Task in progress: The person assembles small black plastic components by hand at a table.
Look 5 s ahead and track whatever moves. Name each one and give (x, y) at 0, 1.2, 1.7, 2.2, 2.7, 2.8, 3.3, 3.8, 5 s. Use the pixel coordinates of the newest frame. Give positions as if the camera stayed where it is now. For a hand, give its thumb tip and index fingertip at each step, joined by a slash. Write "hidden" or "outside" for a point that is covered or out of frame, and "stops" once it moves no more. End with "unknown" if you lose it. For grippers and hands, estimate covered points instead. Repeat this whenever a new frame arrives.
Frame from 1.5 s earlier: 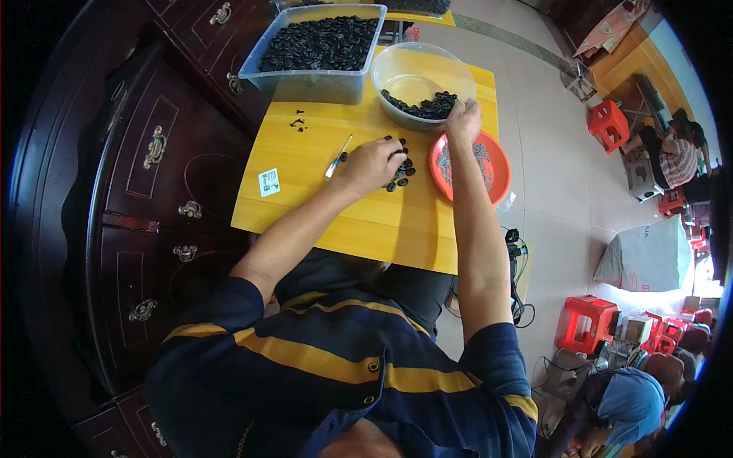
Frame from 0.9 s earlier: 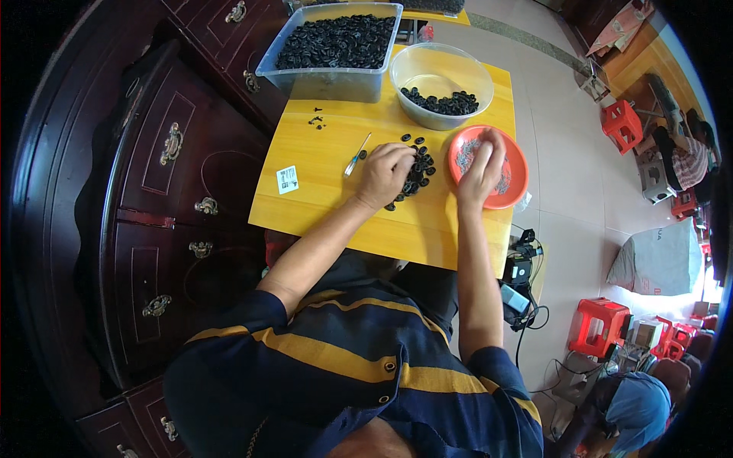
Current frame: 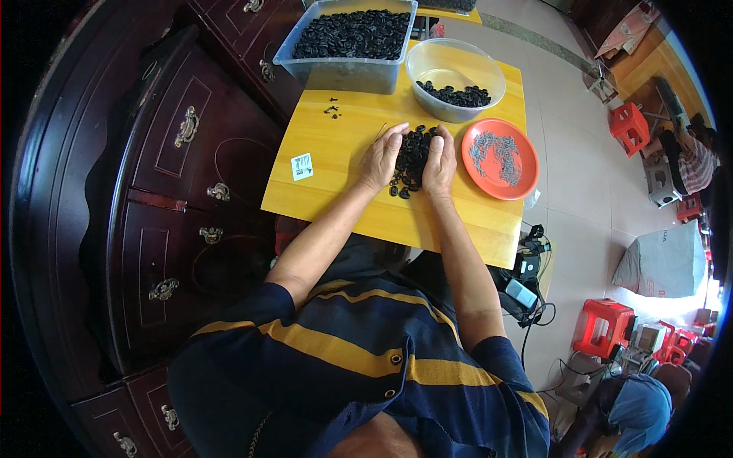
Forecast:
black oval plastic shell: hidden hidden (412, 185) (415, 182) (424, 193) (424, 193) (428, 191) (432, 201) (447, 194)
left hand: (399, 135)/(406, 126) (405, 185)/(407, 180) (408, 188)/(410, 182) (413, 182)/(414, 185) (423, 190)/(424, 193) (421, 191)/(422, 193) (425, 183)/(428, 190) (432, 197)/(435, 200) (379, 168)/(378, 166)
right hand: (439, 138)/(442, 128) (481, 213)/(465, 203) (478, 213)/(462, 205) (437, 206)/(437, 197) (425, 203)/(425, 200) (426, 202)/(425, 201) (432, 201)/(433, 199) (443, 197)/(436, 194) (451, 195)/(448, 193)

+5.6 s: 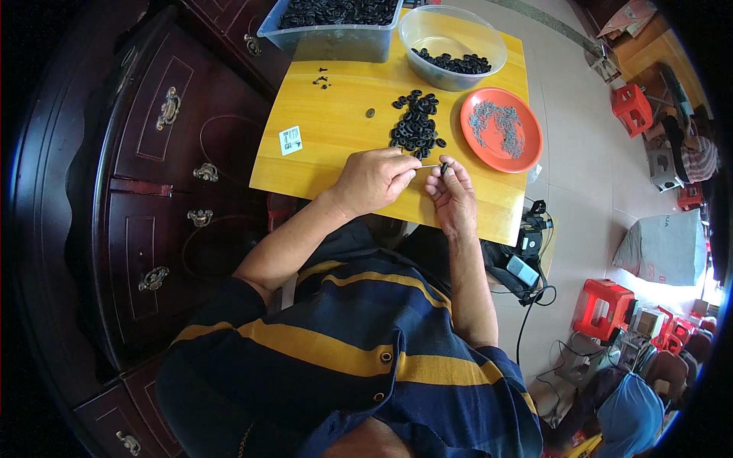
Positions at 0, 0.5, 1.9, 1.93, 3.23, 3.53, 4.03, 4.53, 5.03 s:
small screwdriver with blue and white handle: (417, 167) (417, 170) (411, 165) (413, 164) (363, 140) stops
black oval plastic shell: (444, 168) (445, 167) (441, 165) (441, 165) (419, 183) (411, 185) hidden hidden hidden
left hand: (411, 171)/(417, 165) (413, 173)/(418, 167) (411, 169)/(416, 162) (411, 169)/(416, 162) (400, 181)/(404, 168) (404, 192)/(408, 186) (385, 175)/(382, 176) (376, 178)/(372, 179) (376, 179)/(373, 179)
right hand: (450, 169)/(443, 158) (450, 168)/(444, 157) (449, 164)/(444, 158) (448, 165)/(443, 159) (421, 181)/(417, 189) (413, 186)/(408, 193) (432, 172)/(430, 167) (444, 134)/(447, 130) (439, 134)/(443, 131)

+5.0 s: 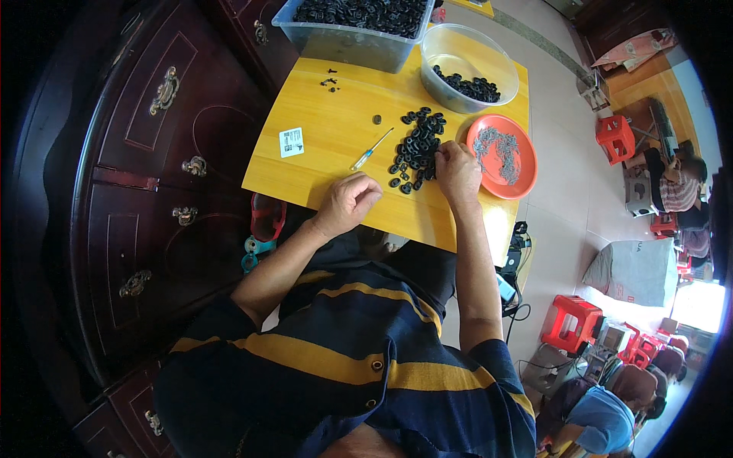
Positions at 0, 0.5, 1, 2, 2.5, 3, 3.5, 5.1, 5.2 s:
black oval plastic shell: hidden hidden (448, 209) (450, 209) (449, 208) (457, 207) (486, 211) (462, 208) (461, 208)
left hand: (378, 193)/(376, 193) (394, 200)/(391, 202) (438, 206)/(436, 205) (447, 207)/(445, 204) (444, 205)/(442, 205) (447, 204)/(448, 204) (444, 190)/(448, 183) (457, 203)/(464, 190) (457, 203)/(464, 190)
right hand: (441, 153)/(445, 151) (454, 202)/(453, 196) (457, 208)/(449, 205) (452, 213)/(452, 209) (451, 212)/(451, 209) (459, 211)/(460, 208) (488, 213)/(488, 211) (463, 212)/(463, 207) (463, 212)/(463, 207)

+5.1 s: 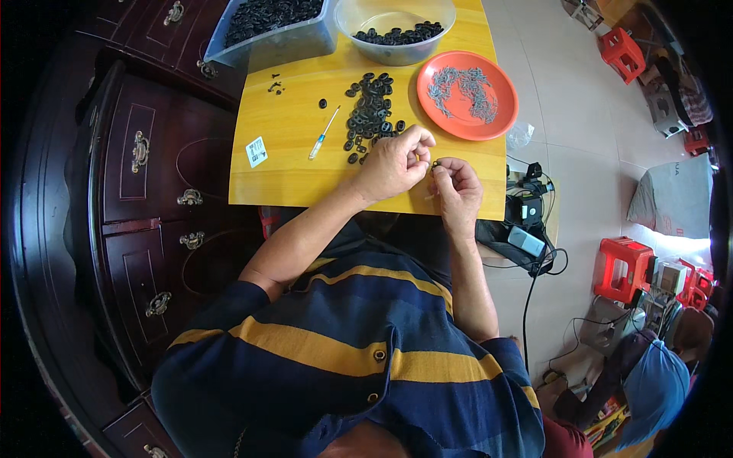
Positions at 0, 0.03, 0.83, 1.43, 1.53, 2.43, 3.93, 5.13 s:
black oval plastic shell: (436, 165) (436, 165) (432, 166) (438, 164) (440, 164) (445, 162) (412, 168) (400, 177)
small black plastic insert: hidden hidden hidden hidden hidden (414, 133) (394, 174) (393, 174)
left hand: (425, 161)/(426, 145) (425, 161)/(426, 144) (423, 162)/(427, 142) (421, 162)/(432, 131) (404, 148)/(411, 123) (416, 141)/(413, 135) (395, 180)/(398, 168) (394, 184)/(398, 167)
right hand: (439, 168)/(438, 164) (439, 168)/(439, 164) (432, 170)/(433, 168) (439, 167)/(440, 164) (442, 166)/(444, 163) (447, 164)/(448, 162) (417, 169)/(416, 167) (409, 178)/(407, 177)

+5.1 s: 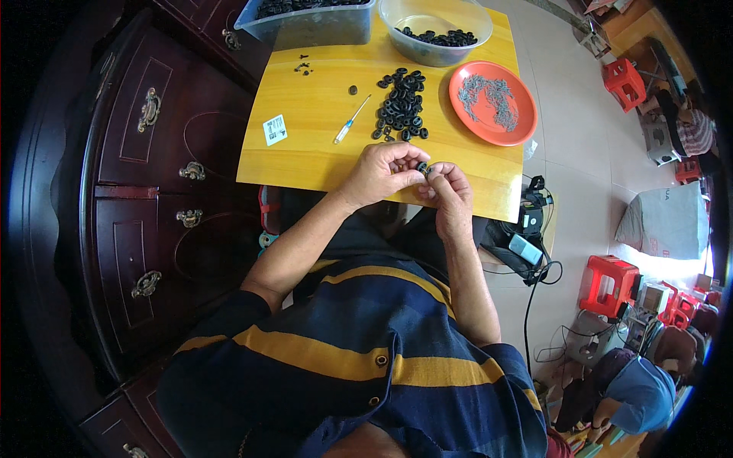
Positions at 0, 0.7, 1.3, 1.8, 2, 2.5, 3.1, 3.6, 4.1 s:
black oval plastic shell: (426, 171) (426, 170) (428, 173) (428, 174) (428, 174) (428, 177) (439, 171) stops
small black plastic insert: (420, 167) (422, 166) (423, 169) (425, 171) (425, 170) (427, 175) (437, 171) stops
left hand: (421, 176)/(426, 161) (423, 178)/(428, 161) (424, 181)/(429, 165) (426, 183)/(429, 167) (425, 184)/(429, 166) (427, 186)/(431, 174) (441, 188)/(450, 151) (439, 174)/(445, 158) (437, 174)/(444, 156)
right hand: (435, 173)/(433, 172) (435, 174)/(433, 173) (438, 177)/(435, 174) (438, 180)/(436, 177) (438, 180)/(436, 177) (438, 180)/(435, 177) (448, 169)/(441, 166) stops

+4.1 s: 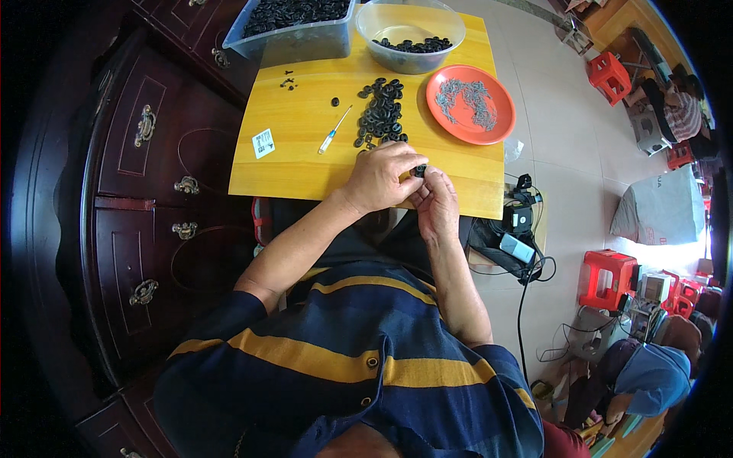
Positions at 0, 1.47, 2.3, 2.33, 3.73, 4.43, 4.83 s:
left hand: (417, 176)/(423, 159) (417, 175)/(420, 161) (418, 174)/(421, 163) (418, 174)/(420, 162) (350, 75)/(350, 63) (369, 145)/(369, 144) (375, 141)/(373, 140)
right hand: (431, 170)/(426, 169) (427, 169)/(423, 169) (427, 170)/(424, 173) (427, 170)/(424, 172) (420, 170)/(420, 170) stops

